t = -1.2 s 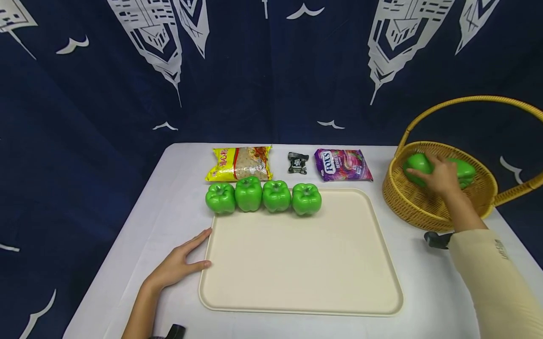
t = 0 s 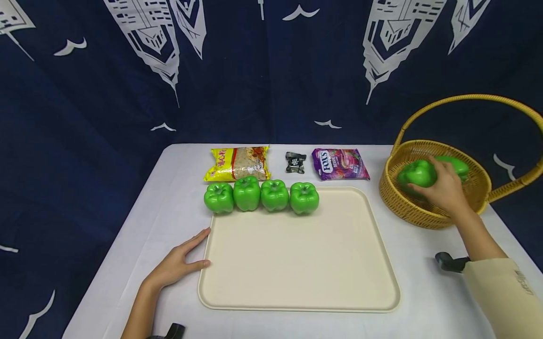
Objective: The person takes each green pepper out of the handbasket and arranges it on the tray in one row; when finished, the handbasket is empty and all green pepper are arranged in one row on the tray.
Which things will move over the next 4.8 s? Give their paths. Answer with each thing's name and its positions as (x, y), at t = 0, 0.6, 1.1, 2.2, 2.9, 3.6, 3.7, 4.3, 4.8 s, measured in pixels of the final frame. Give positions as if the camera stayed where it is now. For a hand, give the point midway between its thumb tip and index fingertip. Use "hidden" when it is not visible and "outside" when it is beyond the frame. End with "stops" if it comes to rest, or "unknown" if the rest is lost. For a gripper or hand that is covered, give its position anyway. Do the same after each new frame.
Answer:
green bell pepper: (417, 176) (418, 169) (373, 186) (333, 199) stops
green bell pepper: (451, 169) (451, 169) (451, 169) (451, 169) (451, 169) (445, 170) (445, 170) (436, 171) (424, 177)
right hand: (426, 170) (429, 168) (381, 182) (337, 195) (385, 183) (453, 164) (453, 162) (443, 167) (432, 176)

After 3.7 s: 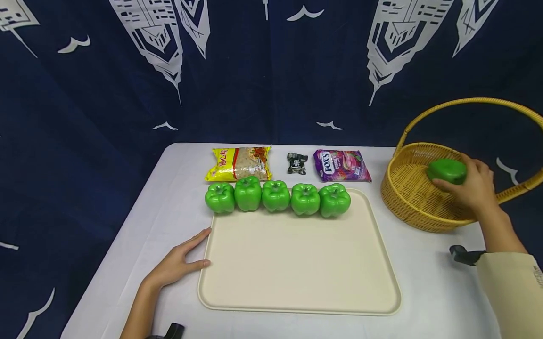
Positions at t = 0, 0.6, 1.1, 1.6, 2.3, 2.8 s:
green bell pepper: (448, 173) (439, 174) (427, 181) (425, 183) (398, 185) (369, 198)
right hand: (457, 166) (446, 170) (435, 179) (438, 182) (403, 182) (372, 196)

